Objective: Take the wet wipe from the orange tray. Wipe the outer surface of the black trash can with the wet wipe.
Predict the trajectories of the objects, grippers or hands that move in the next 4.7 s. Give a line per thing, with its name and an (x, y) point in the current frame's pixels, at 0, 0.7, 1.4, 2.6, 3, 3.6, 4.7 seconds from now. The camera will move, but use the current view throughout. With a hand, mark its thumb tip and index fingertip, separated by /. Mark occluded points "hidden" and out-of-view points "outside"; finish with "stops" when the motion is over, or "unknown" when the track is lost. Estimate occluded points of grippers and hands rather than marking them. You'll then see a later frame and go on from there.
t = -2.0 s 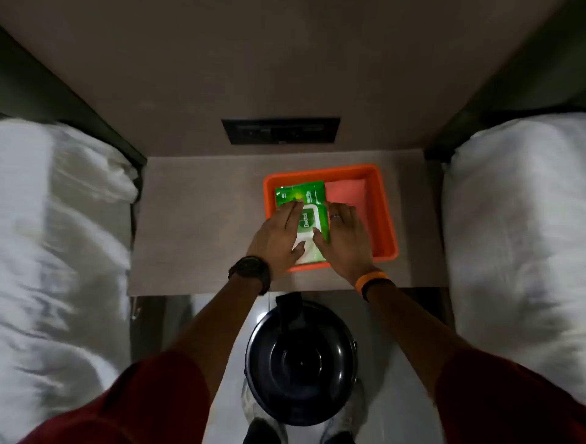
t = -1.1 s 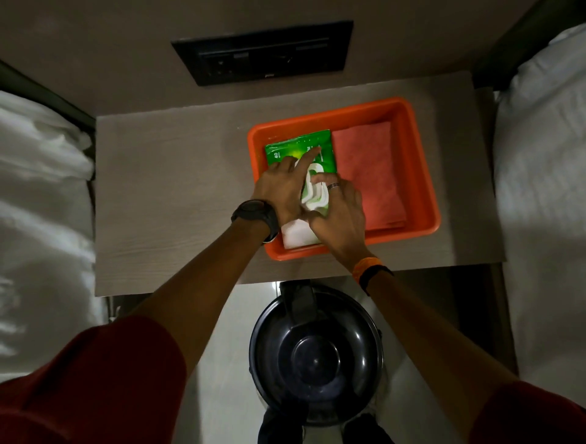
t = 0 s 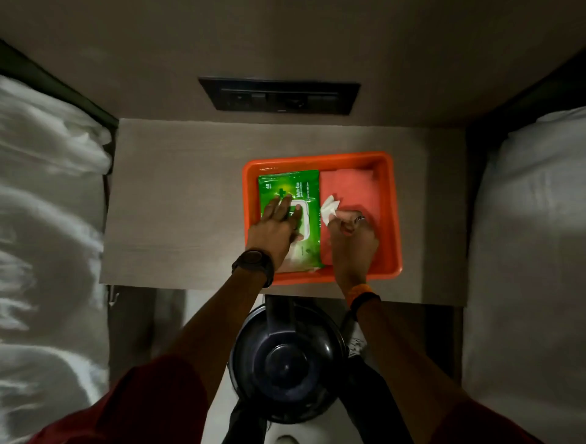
white wet wipe: (330, 210) (396, 296) (299, 389) (262, 382) (274, 392) (294, 354) (296, 386)
black pedal trash can: (287, 362) (287, 362) (293, 359) (253, 364) (255, 365) (248, 371) (260, 365)
green Dettol wipes pack: (291, 221) (280, 228) stops
left hand: (293, 231)/(297, 206) (260, 289)/(254, 267) (295, 337)/(302, 314) (217, 435)/(254, 402) (232, 425)/(268, 390) (230, 432)/(255, 401) (239, 420)/(265, 393)
right hand: (336, 218)/(335, 216) (375, 304)/(380, 305) (297, 402)/(303, 400) (265, 394)/(266, 378) (277, 401)/(272, 388) (295, 358)/(296, 352) (295, 398)/(296, 386)

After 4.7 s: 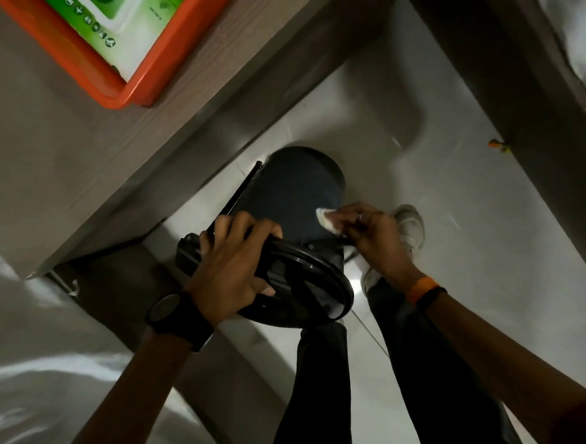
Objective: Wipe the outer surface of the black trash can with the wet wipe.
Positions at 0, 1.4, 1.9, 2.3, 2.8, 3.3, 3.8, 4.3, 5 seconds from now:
white wet wipe: (326, 219) (331, 203) (341, 212) (347, 206) (331, 178) (305, 170) (354, 148) (361, 138) (355, 156)
black pedal trash can: (279, 236) (279, 261) (281, 263) (296, 255) (306, 204) (315, 232) (312, 211) (320, 208) (317, 214)
left hand: (274, 291)/(278, 241) (331, 259)/(335, 221) (342, 258)/(333, 210) (328, 264)/(320, 223) (298, 256)/(297, 240) (302, 260)/(287, 234) (286, 187)/(289, 172) (290, 189)/(295, 177) (318, 223)/(305, 195)
right hand: (335, 231)/(325, 219) (339, 205)/(336, 199) (341, 209)/(333, 202) (360, 211)/(353, 203) (347, 180)/(344, 177) (302, 171)/(308, 167) (363, 148)/(362, 152) (366, 137)/(365, 136) (362, 165)/(359, 155)

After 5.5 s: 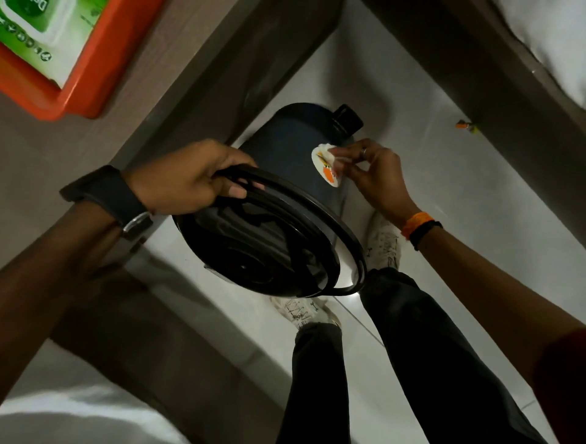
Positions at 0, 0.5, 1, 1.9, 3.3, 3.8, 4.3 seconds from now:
white wet wipe: (327, 153) (322, 157) (314, 132) (302, 184) (344, 196) (337, 170) (340, 186)
black pedal trash can: (275, 201) (262, 197) (276, 187) (277, 217) (269, 218) (261, 202) (272, 200)
left hand: (245, 191)/(262, 189) (204, 143)/(222, 137) (229, 132)/(243, 74) (233, 172)/(253, 176) (204, 156)/(226, 150) (195, 126)/(217, 120) (195, 137)/(223, 137)
right hand: (338, 166)/(334, 151) (336, 171)/(331, 158) (338, 166)/(332, 149) (324, 209)/(316, 187) (336, 228)/(340, 198) (340, 192)/(337, 174) (346, 215)/(345, 188)

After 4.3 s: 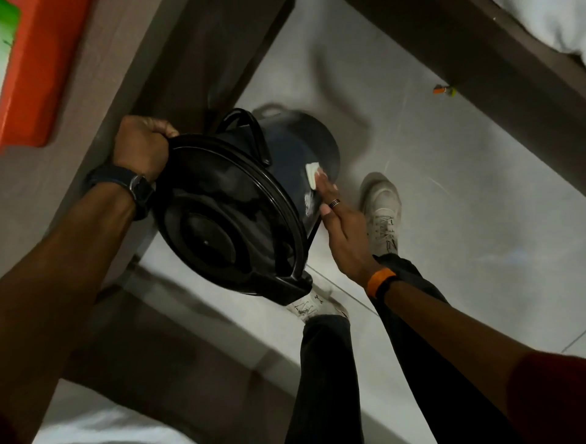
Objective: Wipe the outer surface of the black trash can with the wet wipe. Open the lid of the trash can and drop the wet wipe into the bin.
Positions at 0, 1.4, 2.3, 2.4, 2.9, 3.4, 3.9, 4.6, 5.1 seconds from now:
white wet wipe: (313, 175) (315, 139) (296, 202) (310, 179) (341, 133) (274, 109) (340, 133) (349, 144) (398, 148)
black pedal trash can: (247, 200) (269, 179) (269, 177) (269, 180) (231, 204) (291, 224) (232, 199) (258, 245) (223, 262)
left hand: (154, 149)/(183, 143) (266, 84)/(269, 126) (253, 81)/(266, 127) (267, 96)/(271, 138) (354, 189)/(362, 169) (367, 250)/(341, 191) (263, 241)/(221, 203) (264, 249)/(213, 189) (198, 356)/(181, 342)
right hand: (323, 203)/(319, 176) (328, 161)/(320, 151) (313, 223)/(307, 200) (323, 192)/(314, 182) (348, 138)/(345, 130) (283, 111)/(280, 104) (345, 132)/(338, 127) (360, 138)/(352, 131) (414, 151)/(416, 129)

